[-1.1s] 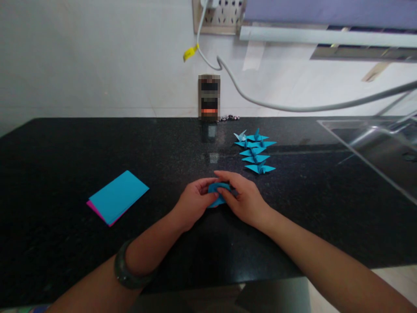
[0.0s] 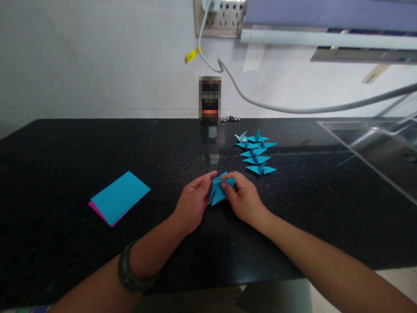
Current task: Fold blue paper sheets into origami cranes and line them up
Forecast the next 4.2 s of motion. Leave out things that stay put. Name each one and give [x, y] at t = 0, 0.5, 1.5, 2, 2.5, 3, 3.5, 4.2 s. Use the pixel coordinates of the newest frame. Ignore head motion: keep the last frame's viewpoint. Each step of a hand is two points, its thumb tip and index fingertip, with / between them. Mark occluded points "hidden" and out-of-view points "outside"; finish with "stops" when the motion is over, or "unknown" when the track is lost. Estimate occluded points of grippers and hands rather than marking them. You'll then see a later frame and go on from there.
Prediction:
left hand: [213, 177]/[218, 175] [221, 185]/[225, 180] [219, 184]/[223, 181] [219, 187]/[219, 199] [221, 188]/[223, 194] [213, 180]/[215, 184] [216, 182]/[213, 187] [217, 184]/[214, 190]
right hand: [223, 183]/[219, 183] [222, 185]/[219, 181] [228, 180]/[221, 180] [227, 179]/[223, 184] [228, 179]/[224, 182] [222, 179]/[224, 187] [214, 189]/[223, 187] [214, 191]/[221, 189]

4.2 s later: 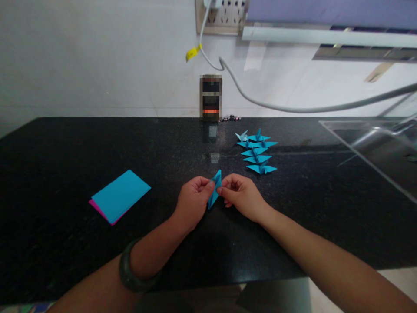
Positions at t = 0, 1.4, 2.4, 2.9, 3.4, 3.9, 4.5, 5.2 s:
partly folded blue origami paper: [216, 189] [220, 190] stops
left hand: [218, 182]/[214, 189] [221, 193]/[225, 177] [219, 192]/[224, 178] [219, 192]/[224, 177] [219, 192]/[227, 181] [221, 192]/[229, 184] [222, 196]/[232, 191] [218, 194]/[218, 173]
right hand: [214, 190]/[222, 188] [226, 179]/[223, 182] [226, 179]/[221, 179] [225, 178]/[223, 181] [226, 177]/[223, 180] [226, 177]/[224, 180] [228, 172]/[233, 188] [230, 173]/[228, 175]

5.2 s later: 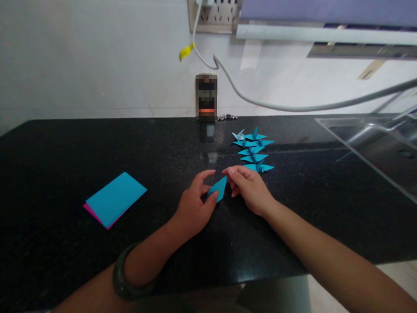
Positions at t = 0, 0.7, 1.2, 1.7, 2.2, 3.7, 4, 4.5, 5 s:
partly folded blue origami paper: [219, 189] [213, 177] [219, 189] [218, 183] [221, 187] stops
left hand: [215, 194]/[214, 173] [219, 185]/[220, 186] [220, 187]/[224, 196] [220, 188]/[220, 193] [217, 189]/[218, 201] [211, 187]/[215, 191] [211, 186]/[215, 189] [214, 190]/[214, 199] [214, 186]/[213, 200]
right hand: [226, 172]/[224, 175] [214, 190]/[220, 190] [217, 184]/[220, 185] [214, 190]/[218, 182] [215, 188]/[219, 189] [228, 187]/[225, 187] [234, 186]/[232, 186] [222, 190]/[222, 191] [223, 184]/[223, 186]

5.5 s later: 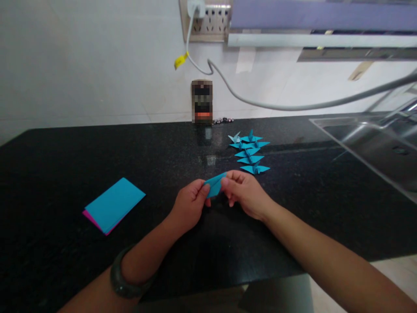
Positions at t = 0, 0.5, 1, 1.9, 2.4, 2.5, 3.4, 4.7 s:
partly folded blue origami paper: [214, 185] [215, 188] [224, 176] [216, 190] [216, 191] [215, 192] [215, 193] [214, 196]
left hand: [209, 186]/[209, 200] [213, 188]/[208, 204] [197, 175]/[203, 188] [214, 192]/[213, 189] [214, 190]/[209, 195] [214, 190]/[209, 195] [211, 189]/[206, 198] [209, 189]/[209, 192]
right hand: [219, 180]/[223, 185] [220, 175]/[220, 183] [229, 169]/[238, 179] [218, 188]/[219, 193] [215, 194]/[220, 189] [215, 193]/[219, 189] [214, 196]/[216, 192] [215, 193]/[216, 197]

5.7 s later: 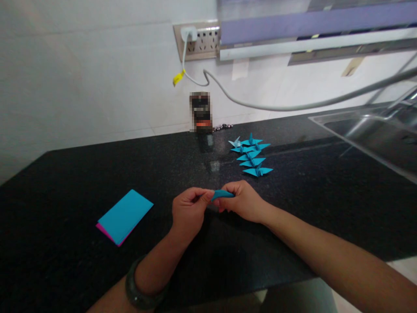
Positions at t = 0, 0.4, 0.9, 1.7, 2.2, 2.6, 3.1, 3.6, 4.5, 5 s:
partly folded blue origami paper: [220, 195] [214, 189] [217, 190] [212, 191] stops
left hand: [212, 193]/[212, 196] [204, 184]/[203, 187] [210, 186]/[207, 190] [216, 190]/[217, 190] [218, 190]/[218, 191] [217, 190]/[218, 192] [219, 195]/[218, 194] [220, 195]/[218, 195] [223, 198]/[219, 194] [220, 196]/[216, 193]
right hand: [214, 203]/[219, 206] [222, 194]/[226, 198] [227, 186]/[234, 199] [221, 200]/[219, 202] [221, 198]/[221, 202] [220, 200]/[219, 201] [224, 196]/[221, 200] [222, 196]/[221, 199] [224, 194]/[225, 192] [223, 193]/[224, 191]

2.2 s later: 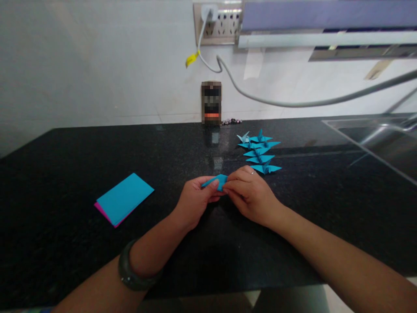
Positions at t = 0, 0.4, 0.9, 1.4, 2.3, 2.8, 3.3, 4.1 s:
left hand: [223, 180]/[223, 182] [222, 180]/[222, 183] [224, 186]/[223, 186] [225, 186]/[223, 187] [228, 189]/[223, 186] [226, 186]/[221, 183] [219, 186]/[215, 170] [224, 189]/[225, 180]
right hand: [227, 189]/[225, 193] [225, 191]/[223, 192] [228, 188]/[224, 192] [226, 188]/[224, 192] [229, 186]/[230, 184] [228, 184]/[230, 183] [225, 189]/[220, 191] [230, 185]/[228, 190]

